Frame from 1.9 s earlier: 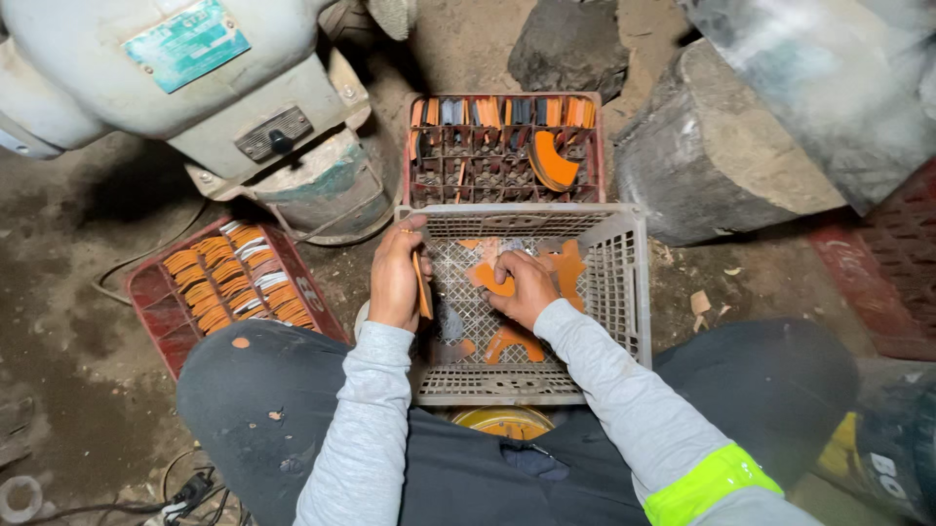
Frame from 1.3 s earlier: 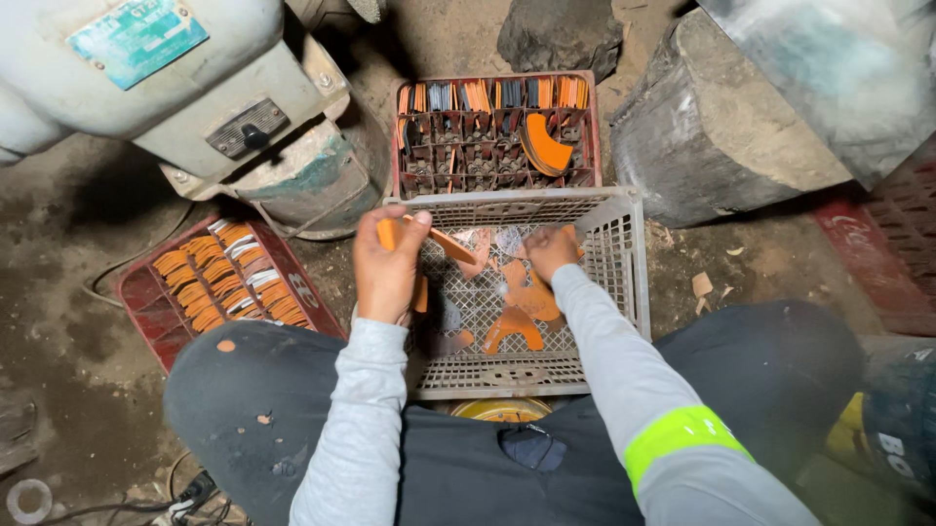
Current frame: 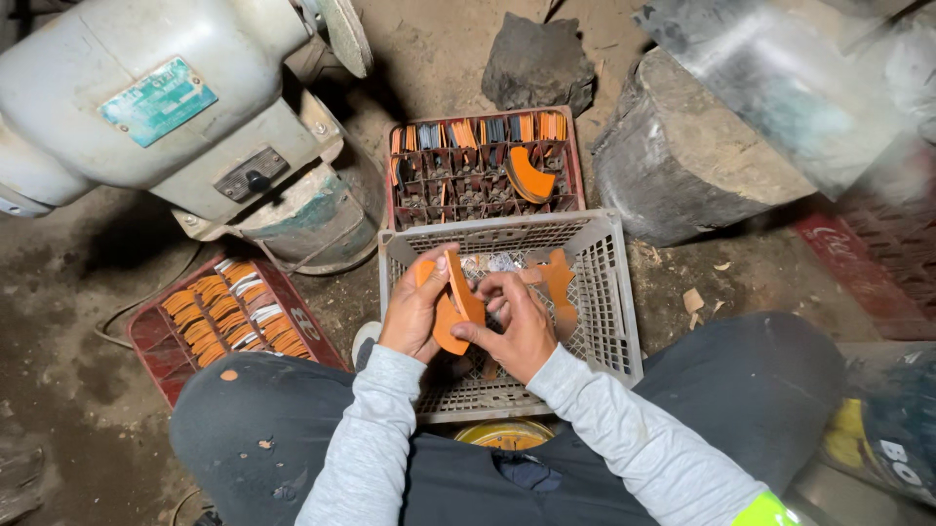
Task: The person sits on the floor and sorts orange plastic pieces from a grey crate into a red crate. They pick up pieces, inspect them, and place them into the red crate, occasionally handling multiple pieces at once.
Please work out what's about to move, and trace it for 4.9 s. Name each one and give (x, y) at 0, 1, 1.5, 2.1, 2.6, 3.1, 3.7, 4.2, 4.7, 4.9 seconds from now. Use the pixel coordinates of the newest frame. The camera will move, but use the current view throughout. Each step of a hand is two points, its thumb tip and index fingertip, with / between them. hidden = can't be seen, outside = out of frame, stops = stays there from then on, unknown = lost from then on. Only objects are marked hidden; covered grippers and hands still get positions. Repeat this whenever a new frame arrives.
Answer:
small stack of curved orange plastic pieces: (443, 311) (433, 309) (419, 304) (417, 298) (413, 303) (413, 302) (413, 304) (428, 287) stops
curved orange plastic piece: (462, 289) (484, 277) (543, 171) (526, 174) (535, 178) stops
thin bunch of curved orange plastic pieces: hidden hidden hidden hidden hidden hidden (525, 292) (447, 288) (451, 293) (450, 271)
left hand: (443, 260)/(457, 249) (416, 248)/(434, 236) (416, 251)/(424, 243) (413, 243)/(421, 237) (410, 247)/(415, 237) (420, 253)/(424, 245) (419, 258)/(423, 252) (450, 279)/(433, 284) (449, 278)/(438, 276) (451, 281)/(441, 270)
right hand: (457, 327)/(480, 291) (505, 290)/(489, 275) (538, 193)/(548, 172) (536, 172)/(545, 165) (548, 301)/(569, 279) (543, 289)/(565, 284) (532, 299)/(532, 291) (464, 304)/(464, 299) (512, 295)/(519, 281) (505, 293)/(512, 281)

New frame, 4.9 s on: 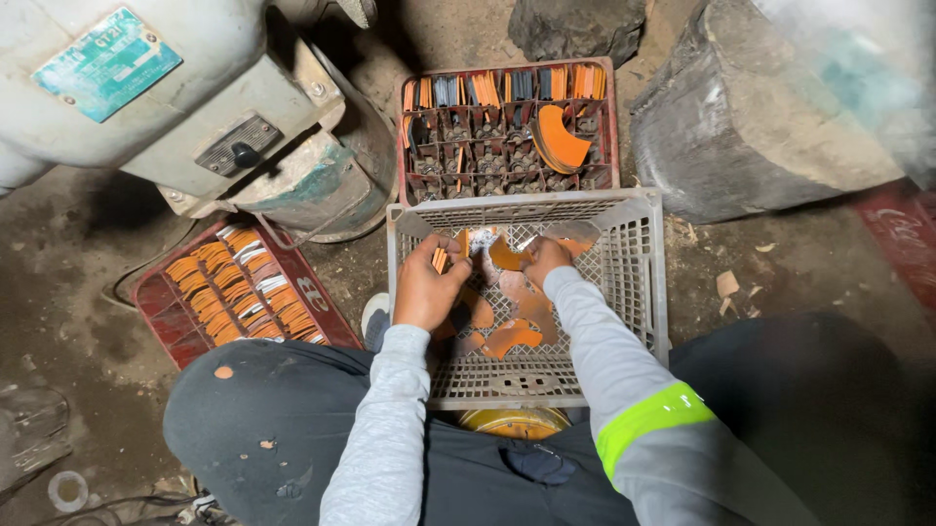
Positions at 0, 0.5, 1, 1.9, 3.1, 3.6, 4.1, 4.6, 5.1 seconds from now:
small stack of curved orange plastic pieces: (440, 264) (478, 297) (469, 316) (463, 281) (470, 316) (466, 311) (472, 304) (463, 294) (456, 293)
thin bunch of curved orange plastic pieces: (464, 251) (520, 306) (503, 291) (484, 264) (492, 272) (487, 278) (492, 272) (572, 125) hidden
left hand: (464, 263)/(453, 250) (519, 299)/(517, 287) (501, 284)/(496, 270) (498, 282)/(467, 263) (487, 266)/(475, 237) (473, 256)/(479, 226) (482, 251)/(485, 220) (477, 241)/(481, 228) (468, 238)/(473, 228)
right hand: (522, 265)/(530, 252) (532, 269)/(534, 276) (555, 234)/(547, 247) (549, 249)/(542, 237) (498, 323)/(504, 289) (498, 340)/(499, 297) (504, 316)/(515, 284) (575, 156)/(585, 124) (555, 163)/(596, 115)

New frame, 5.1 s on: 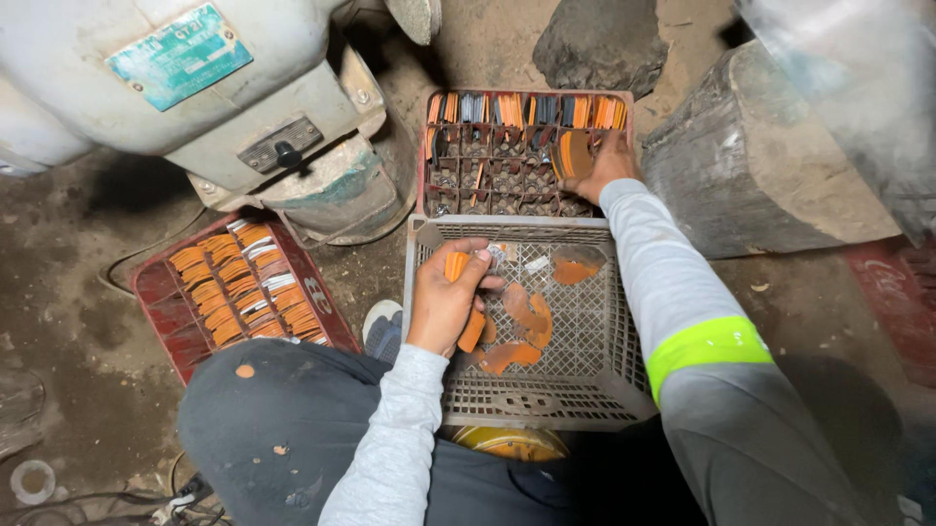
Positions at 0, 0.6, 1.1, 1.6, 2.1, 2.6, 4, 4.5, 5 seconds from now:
small stack of curved orange plastic pieces: (467, 307) (466, 290) (464, 288) (492, 337) (501, 355) (508, 355) (489, 309) (490, 310) (481, 303)
thick stack of curved orange plastic pieces: (570, 159) (573, 156) (574, 151) (533, 308) (538, 335) (537, 336) (484, 129) stops
left hand: (483, 254)/(487, 244) (488, 258)/(491, 249) (492, 255)/(492, 245) (513, 275)/(513, 255) (525, 297)/(524, 280) (531, 296)/(528, 279) (503, 264)/(500, 253) (512, 264)/(509, 249) (502, 259)/(495, 246)
right hand: (563, 186)/(606, 143) (565, 193)/(595, 163) (568, 186)/(603, 152) (526, 350)/(513, 318) (527, 377)/(516, 339) (529, 381)/(542, 291) (486, 126)/(529, 127) (471, 129)/(508, 119) (458, 122)/(490, 98)

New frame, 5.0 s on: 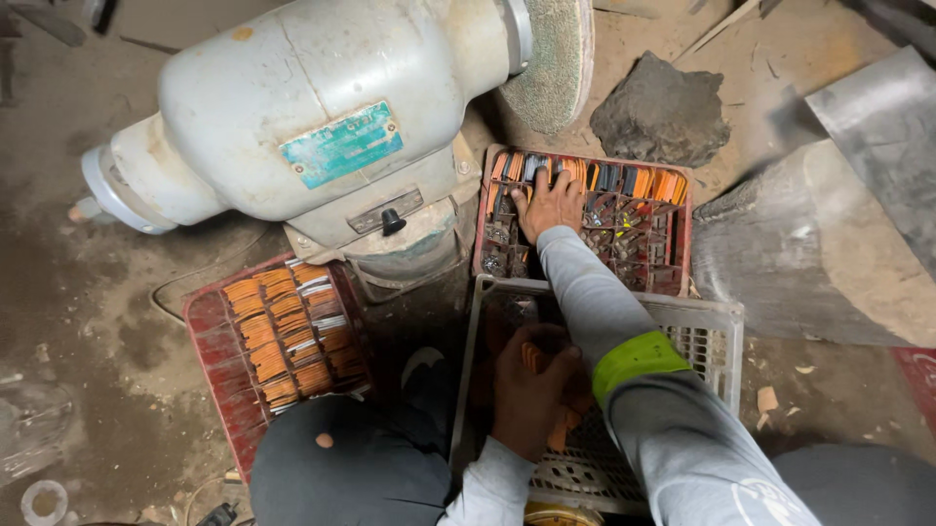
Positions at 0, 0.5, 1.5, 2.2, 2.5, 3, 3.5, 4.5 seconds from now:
small stack of curved orange plastic pieces: (550, 392) (536, 388) (527, 414) (495, 385) (530, 388) (556, 439) (488, 411) (540, 383)
pair of curved orange plastic pieces: hidden hidden (605, 339) (608, 323) (594, 359) (609, 419) (534, 382) (576, 430)
left hand: (576, 350)/(566, 334) (556, 344)/(547, 330) (517, 356)/(534, 337) (509, 336)/(511, 327) (561, 364)/(552, 349) (589, 396)/(590, 357) (505, 353)/(488, 311) (579, 379)/(553, 355)
right hand: (513, 189)/(545, 170) (509, 178)/(527, 143) (611, 332)/(622, 350) (595, 337)/(607, 327) (591, 375)/(608, 365) (589, 430)/(614, 417) (569, 407)/(574, 390) (606, 420)/(606, 407)

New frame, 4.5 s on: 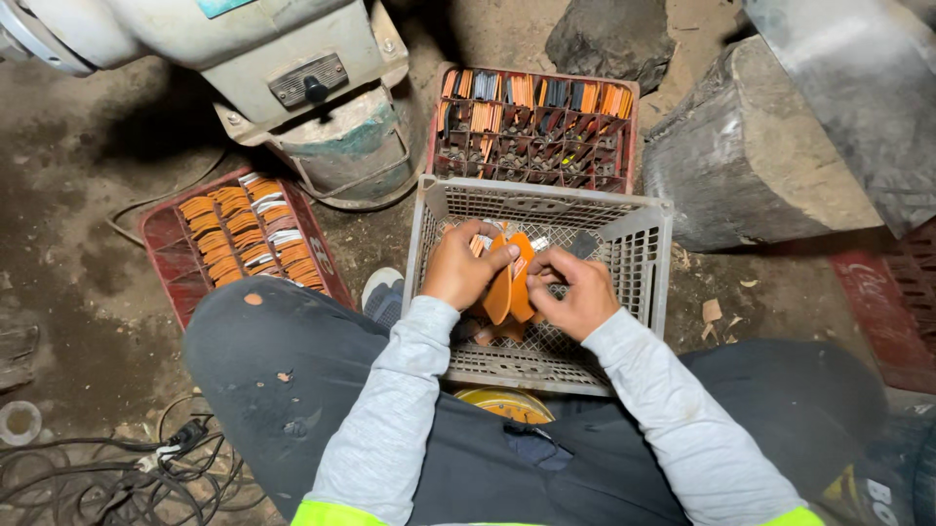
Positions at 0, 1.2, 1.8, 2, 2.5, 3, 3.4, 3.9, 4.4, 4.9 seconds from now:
small stack of curved orange plastic pieces: (480, 260) (476, 281) (443, 220) (426, 212) (416, 219) (429, 225) (443, 229) (465, 247) (480, 282) (498, 298)
pair of curved orange plastic pieces: (502, 281) (508, 256) (561, 140) (564, 150) (570, 161) stops
bunch of curved orange plastic pieces: hidden hidden (498, 320) (498, 320) (498, 320) (498, 320) (493, 329) (514, 241) (578, 270) (573, 270)
left hand: (514, 251)/(493, 236) (492, 218)/(496, 201) (470, 197)/(473, 190) (452, 187)/(453, 180) (440, 191)/(443, 184) (454, 211)/(453, 204) (468, 212)/(465, 202) (495, 232)/(480, 217) (505, 224)/(504, 212) (525, 237)/(536, 227)
right hand: (535, 280)/(535, 268) (511, 301)/(523, 279) (572, 169)/(576, 149) (575, 181)/(574, 165) (493, 284)/(502, 285) (482, 305)/(487, 289) (490, 313)/(489, 297) (513, 262)/(523, 249) (532, 290)/(543, 239) (514, 281)/(549, 245)

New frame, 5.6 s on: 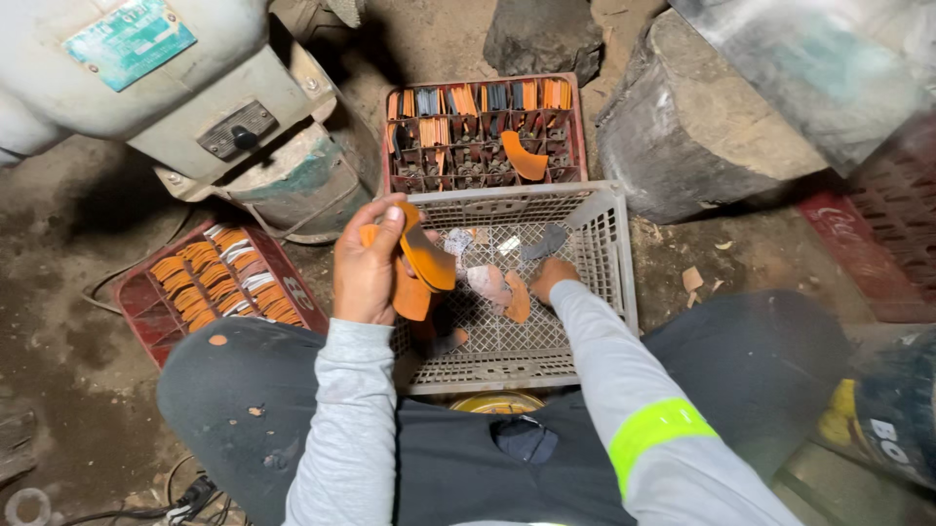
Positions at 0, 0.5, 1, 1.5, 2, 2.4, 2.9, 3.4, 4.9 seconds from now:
small stack of curved orange plastic pieces: (402, 281) (406, 276) (406, 283) (406, 286) (411, 287) (434, 256) (460, 297) (453, 290) (371, 278)
bunch of curved orange plastic pieces: (426, 254) (422, 239) (420, 250) (417, 258) (424, 262) (454, 263) (489, 264) (493, 268) (379, 231)
curved orange plastic piece: (487, 282) (487, 282) (489, 278) (506, 278) (510, 280) (508, 264) (507, 269) (505, 277) (401, 246)
left hand: (395, 211)/(403, 196) (413, 216)/(418, 204) (416, 221)/(420, 207) (419, 227)/(426, 213) (431, 230)/(436, 217) (456, 249)/(450, 236) (474, 236)/(481, 221) (467, 227)/(475, 213) (374, 216)/(378, 204)
right hand: (528, 281)/(542, 275) (510, 301)/(485, 264) (506, 296)/(512, 266) (505, 284)/(523, 262) (511, 288)/(522, 266) (527, 257)/(522, 244) (526, 261)/(517, 249) (525, 264)/(517, 258) (461, 327)/(454, 320)

